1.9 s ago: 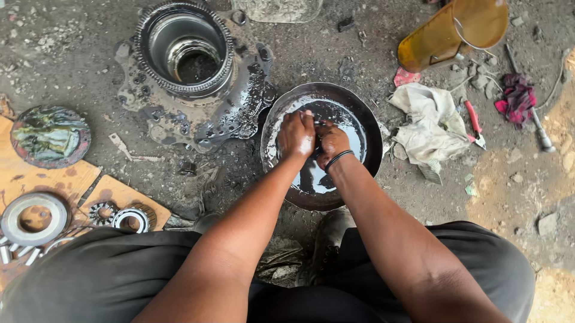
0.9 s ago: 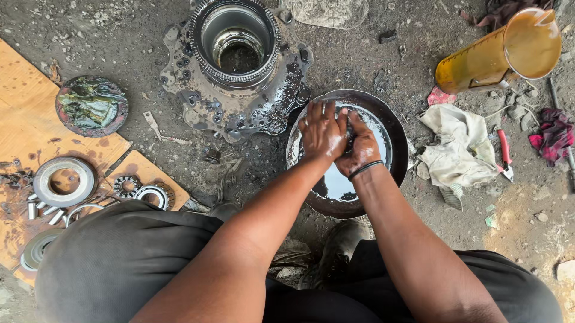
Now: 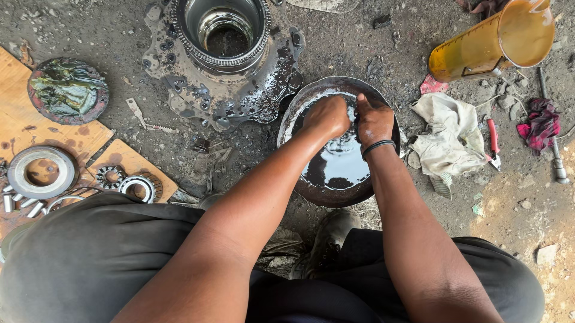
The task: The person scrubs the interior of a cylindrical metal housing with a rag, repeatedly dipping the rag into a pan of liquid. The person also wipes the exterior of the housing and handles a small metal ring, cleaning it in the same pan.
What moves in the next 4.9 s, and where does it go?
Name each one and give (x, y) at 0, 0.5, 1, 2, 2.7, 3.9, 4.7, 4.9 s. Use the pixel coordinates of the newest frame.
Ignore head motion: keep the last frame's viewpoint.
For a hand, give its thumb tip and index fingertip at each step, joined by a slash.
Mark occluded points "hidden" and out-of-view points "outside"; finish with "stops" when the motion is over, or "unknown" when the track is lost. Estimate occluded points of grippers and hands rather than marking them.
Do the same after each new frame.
dark soaked rag: hidden hidden hidden (212, 36) (223, 70) (227, 65) stops
left hand: (339, 121)/(337, 119) (374, 98)/(369, 99) (370, 104)/(369, 103) unknown
right hand: (360, 96)/(356, 106) (383, 74)/(377, 86) (381, 96)/(387, 102) (219, 21)/(211, 18) (226, 60)/(228, 57) (234, 64)/(232, 65) (256, 68)/(250, 70) (256, 71)/(253, 72)

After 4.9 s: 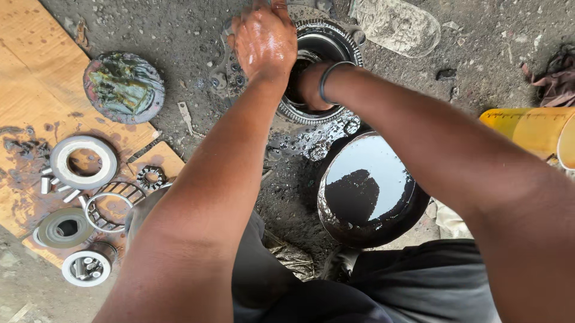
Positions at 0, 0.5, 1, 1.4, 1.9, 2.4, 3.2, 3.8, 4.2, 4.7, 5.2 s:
dark soaked rag: (293, 87) hidden hidden hidden (318, 99) (322, 97) (315, 64) (315, 63) (317, 58) hidden hidden
left hand: (278, 0)/(266, 16) (277, 1)/(269, 23) (281, 2)/(266, 15) (340, 54)/(330, 56) (326, 84)/(321, 88) (325, 89)/(315, 85) (327, 98)/(314, 83) (323, 95)/(310, 83) (312, 58)/(322, 58) (323, 64)/(323, 57) (332, 69)/(334, 67)
right hand: (318, 100)/(312, 99) (288, 68)/(285, 70) (303, 100)/(304, 101) (314, 105)/(313, 103) (400, 55)/(390, 49) (383, 41)/(379, 50) (378, 36)/(379, 45) (374, 34)/(378, 44) (372, 31)/(376, 44) stops

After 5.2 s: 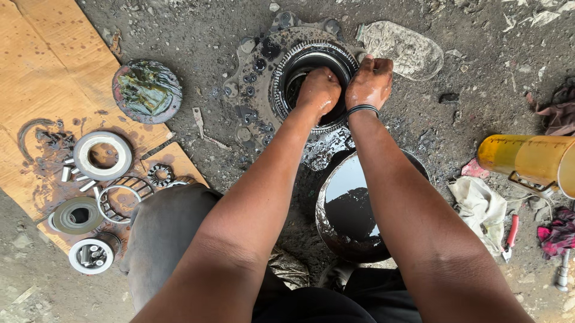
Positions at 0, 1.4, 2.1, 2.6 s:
dark soaked rag: hidden (304, 65) (298, 79) (295, 88)
left hand: (333, 86)/(334, 85) (332, 85)/(326, 83) (320, 83)/(317, 83) (335, 86)/(324, 78)

